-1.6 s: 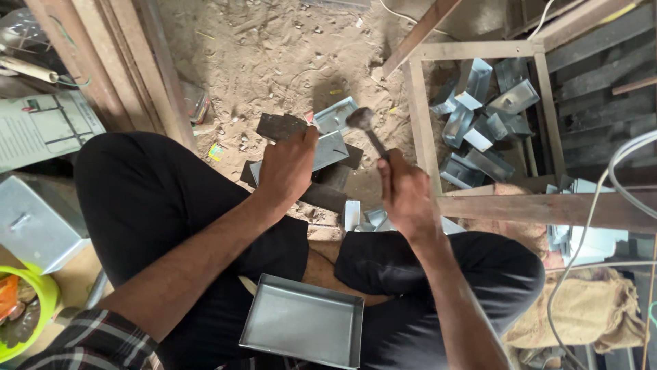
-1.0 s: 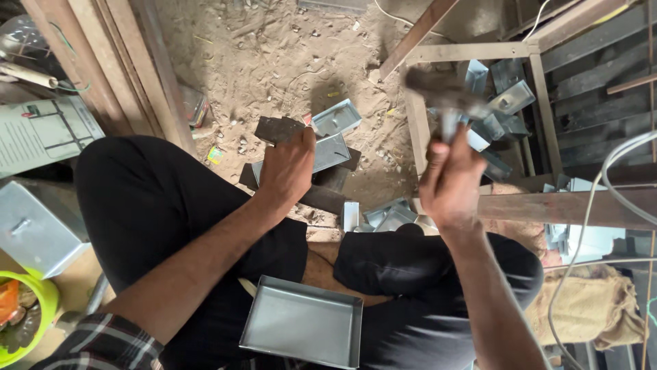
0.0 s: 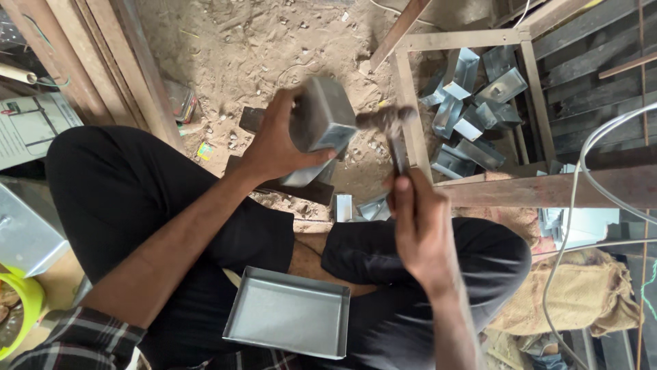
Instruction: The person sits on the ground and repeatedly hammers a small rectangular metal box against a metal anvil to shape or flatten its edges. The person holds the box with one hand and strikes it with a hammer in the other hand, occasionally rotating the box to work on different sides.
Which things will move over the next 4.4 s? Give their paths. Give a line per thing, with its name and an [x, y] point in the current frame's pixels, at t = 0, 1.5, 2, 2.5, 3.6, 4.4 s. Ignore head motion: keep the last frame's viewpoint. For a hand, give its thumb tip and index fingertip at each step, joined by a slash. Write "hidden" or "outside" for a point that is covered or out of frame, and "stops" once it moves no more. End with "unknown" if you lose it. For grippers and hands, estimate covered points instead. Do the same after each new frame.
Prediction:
ball-peen hammer: [398, 156] [375, 133] [383, 126] [373, 130] [339, 106] [357, 135]
small rectangular sheet-metal box: [318, 128] [310, 96] [311, 100] [301, 157] [280, 167] [295, 171]
left hand: [330, 160]/[304, 95] [326, 136]/[285, 66] [327, 136]/[287, 66] [313, 142]/[277, 115] [293, 152]/[267, 140] [306, 161]/[277, 151]
right hand: [401, 175]/[389, 185] [384, 155]/[384, 155] [384, 151]/[378, 158] [375, 146]/[373, 160] [344, 137]/[350, 142] [355, 154]/[356, 150]

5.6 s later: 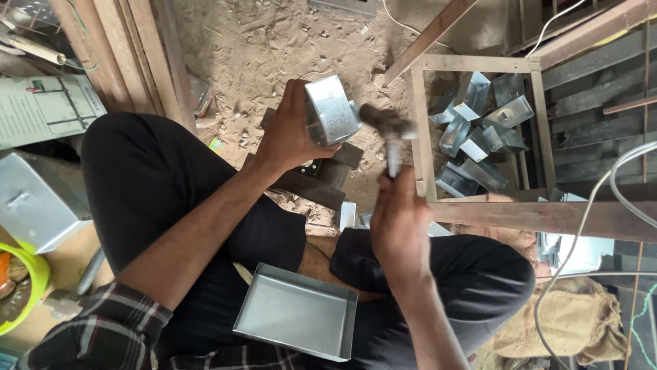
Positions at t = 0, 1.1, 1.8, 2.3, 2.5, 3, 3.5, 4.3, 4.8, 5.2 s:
ball-peen hammer: [393, 159] [408, 178] [398, 176] [399, 171] [390, 170] [396, 169] [402, 161] [328, 187] [316, 156] [326, 161]
small rectangular sheet-metal box: [328, 111] [336, 131] [346, 138] [348, 152] [343, 156] [344, 154] [344, 144] [277, 143] [276, 138] [272, 154]
left hand: [336, 151]/[301, 82] [331, 161]/[318, 92] [337, 172]/[338, 105] [335, 183]/[340, 114] [330, 187]/[338, 121] [331, 183]/[342, 119] [309, 127]/[310, 123] [266, 177]/[284, 110] [260, 172]/[282, 108] [255, 179]/[277, 113]
right hand: [385, 178]/[388, 181] [408, 172]/[396, 183] [394, 170]/[389, 180] [380, 178]/[386, 168] [364, 179]/[372, 185] [369, 180]/[380, 185] [366, 176]/[378, 179] [340, 189]/[346, 182] [330, 166]/[336, 175] [351, 154]/[350, 165]

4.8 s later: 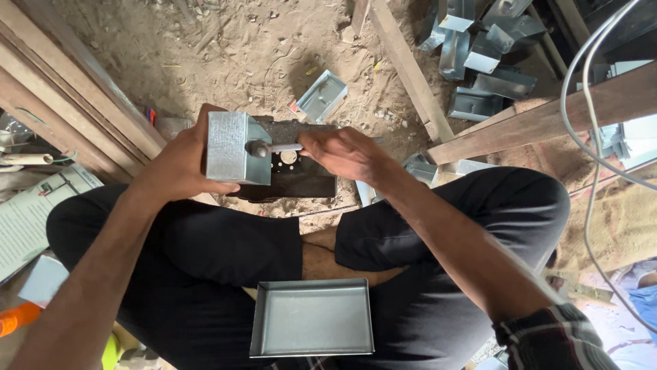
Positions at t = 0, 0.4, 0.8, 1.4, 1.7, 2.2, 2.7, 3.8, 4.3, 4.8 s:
ball-peen hammer: [294, 147] [300, 149] [297, 160] [301, 172] [299, 176] [326, 108] [326, 103] [332, 93] [350, 91] [327, 113]
small rectangular sheet-metal box: [237, 149] [242, 166] [240, 163] [239, 163] [239, 163] [222, 135] [257, 148] [275, 148] [289, 159] [252, 83]
left hand: [237, 188]/[228, 117] [239, 196]/[227, 124] [240, 196]/[228, 130] [241, 197]/[229, 132] [240, 195]/[225, 128] [231, 157]/[205, 116] [248, 147]/[259, 159] [287, 168]/[257, 121] [298, 183]/[280, 123] [291, 115]/[220, 63]
right hand: [311, 151]/[323, 157] [323, 131]/[327, 142] [304, 146]/[294, 152] [303, 173]/[304, 170] [312, 174]/[309, 165] [330, 126]/[338, 113] [307, 132]/[328, 126] [341, 114]/[344, 123] [356, 104]/[356, 122] [336, 129]/[332, 132]

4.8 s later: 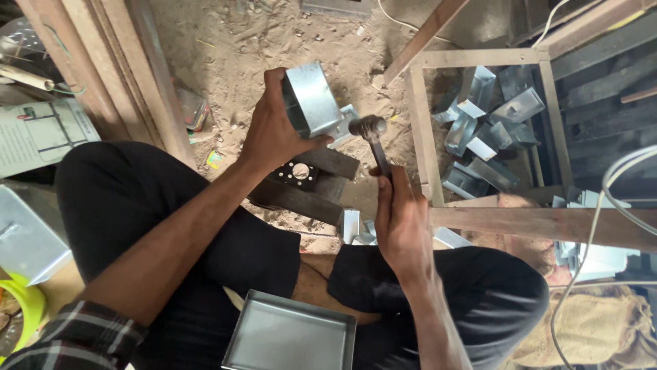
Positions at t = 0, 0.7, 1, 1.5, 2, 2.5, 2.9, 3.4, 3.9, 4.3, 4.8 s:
ball-peen hammer: [381, 158] [376, 150] [397, 153] [382, 158] [373, 160] [334, 144] [384, 149] [388, 155] [368, 160] [384, 142] [356, 173]
small rectangular sheet-metal box: [310, 101] [311, 104] [312, 105] [308, 157] [295, 168] [301, 164] [296, 173] [297, 152] [297, 162] [308, 159] [290, 158]
left hand: [332, 142]/[291, 73] [328, 144]/[288, 77] [330, 147]/[289, 72] [325, 143]/[302, 129] [318, 157]/[294, 147] [307, 189]/[286, 148] [319, 165]/[309, 145] [288, 155]/[291, 145] [294, 179]/[297, 194] [310, 180]/[298, 142] [289, 163]/[271, 133]
right hand: [385, 175]/[377, 176] [372, 180]/[382, 169] [396, 175]/[386, 177] [386, 173]/[377, 180] [377, 172]/[371, 180] [344, 153]/[348, 161] [382, 159]/[372, 175] [350, 164]/[366, 165] [334, 164]/[349, 166] [382, 153]/[367, 168] [357, 173]/[367, 172]

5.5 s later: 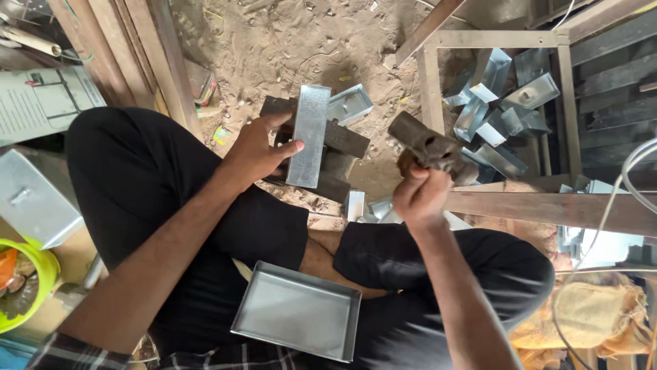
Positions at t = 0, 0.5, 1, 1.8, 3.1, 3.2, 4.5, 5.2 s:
ball-peen hammer: [429, 164] [465, 144] [454, 122] [408, 135] [347, 133] [354, 129] [411, 108] [426, 158]
small rectangular sheet-metal box: [308, 136] [312, 135] [311, 132] [335, 147] [325, 155] stops
left hand: [302, 147]/[292, 113] [305, 150]/[288, 91] [298, 149]/[330, 143] [339, 187]/[332, 109] [308, 187]/[325, 112] [309, 187]/[324, 113] [308, 189]/[323, 111] [316, 195]/[328, 118]
right hand: [402, 164]/[396, 156] [454, 150]/[437, 153] [445, 133]/[426, 147] [368, 154]/[388, 157] [379, 148]/[354, 111] [379, 157]/[355, 118] [405, 157]/[392, 113] [420, 179]/[433, 138]

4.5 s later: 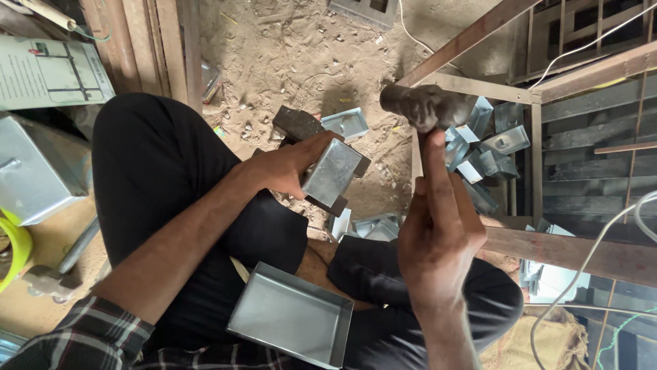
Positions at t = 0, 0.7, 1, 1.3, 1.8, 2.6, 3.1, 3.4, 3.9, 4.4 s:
ball-peen hammer: [431, 144] [434, 187] [431, 190] [416, 196] [415, 163] [404, 149] [453, 148] [452, 145] [426, 154] [455, 163]
small rectangular sheet-metal box: [331, 173] [337, 169] [340, 165] [343, 153] [344, 107] [344, 109] [341, 111] [340, 113] [340, 115] [334, 136]
left hand: [308, 201]/[334, 131] [319, 207]/[340, 138] [329, 207]/[332, 134] [337, 195]/[331, 120] [343, 150]/[319, 74] [342, 152]/[321, 71] [340, 152]/[319, 71] [338, 154]/[319, 77] [337, 155]/[322, 82] [340, 162]/[314, 99]
right hand: [418, 185]/[417, 146] [426, 205]/[442, 171] [428, 211]/[442, 177] [414, 214]/[423, 182] [423, 198]/[426, 161] [413, 172]/[411, 137] [441, 178]/[447, 151] [437, 174]/[449, 152] [431, 174]/[438, 150] [451, 175]/[464, 150]

